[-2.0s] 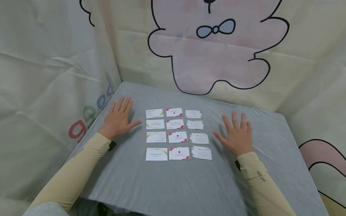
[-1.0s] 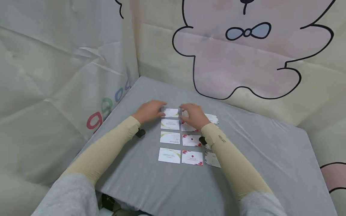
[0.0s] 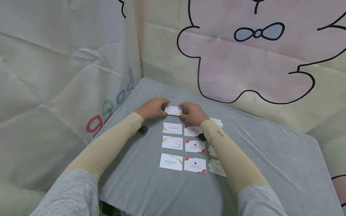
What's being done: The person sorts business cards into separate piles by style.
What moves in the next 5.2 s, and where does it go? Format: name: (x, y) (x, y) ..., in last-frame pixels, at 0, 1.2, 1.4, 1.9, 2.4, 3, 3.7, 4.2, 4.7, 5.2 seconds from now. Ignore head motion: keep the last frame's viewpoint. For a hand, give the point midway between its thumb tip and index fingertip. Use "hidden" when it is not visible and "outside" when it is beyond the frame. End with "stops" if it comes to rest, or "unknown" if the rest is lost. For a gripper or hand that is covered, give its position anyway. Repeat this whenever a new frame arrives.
white business card with yellow curves: (172, 128) (172, 127) (173, 128) (172, 125) (173, 111) stops
white business card with yellow curves: (172, 143) (172, 143) (172, 143) (172, 143) (172, 143) (172, 143) (172, 143) (172, 143) (172, 141) (173, 135)
left hand: (170, 108) (168, 126) (169, 127) (168, 124) (169, 110) (169, 108) (168, 109) (168, 137) (169, 142) (170, 134)
right hand: (181, 111) (180, 129) (181, 129) (181, 126) (182, 111) (181, 111) (181, 111) (180, 139) (182, 144) (183, 138)

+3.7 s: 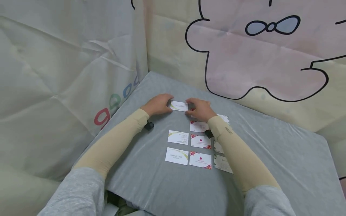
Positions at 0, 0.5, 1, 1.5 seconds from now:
left hand: (175, 104) (175, 133) (176, 137) (177, 130)
right hand: (188, 107) (187, 134) (189, 140) (190, 134)

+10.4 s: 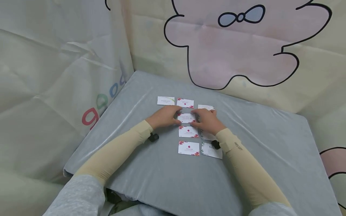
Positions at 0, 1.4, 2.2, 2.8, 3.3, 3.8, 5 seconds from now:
white business card with red flowers: (186, 118) (185, 104) (184, 102) (185, 103) (185, 103) (185, 103) hidden
white business card with red flowers: (189, 132) (189, 132) (189, 132) (189, 132) (189, 132) (189, 131) (187, 106)
left hand: (184, 117) (182, 103) (182, 100) (183, 100) (186, 125) (185, 134) (183, 105)
right hand: (194, 119) (192, 105) (192, 103) (192, 103) (194, 127) (196, 133) (193, 107)

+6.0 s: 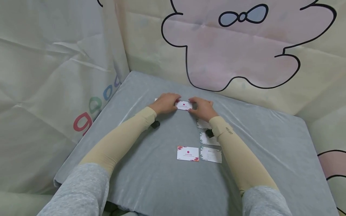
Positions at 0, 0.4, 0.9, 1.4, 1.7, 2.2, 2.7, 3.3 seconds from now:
white business card with red flowers: (188, 154) (188, 154) (188, 154) (189, 151) (189, 150) (189, 151) (189, 150) (187, 142)
left hand: (181, 102) (181, 102) (182, 127) (185, 152) (184, 155) (184, 153) (185, 152) (184, 144)
right hand: (191, 105) (191, 105) (196, 127) (196, 155) (197, 154) (198, 153) (197, 153) (195, 144)

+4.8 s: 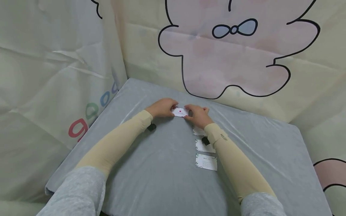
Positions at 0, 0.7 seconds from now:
left hand: (178, 110) (188, 112)
right hand: (187, 112) (200, 114)

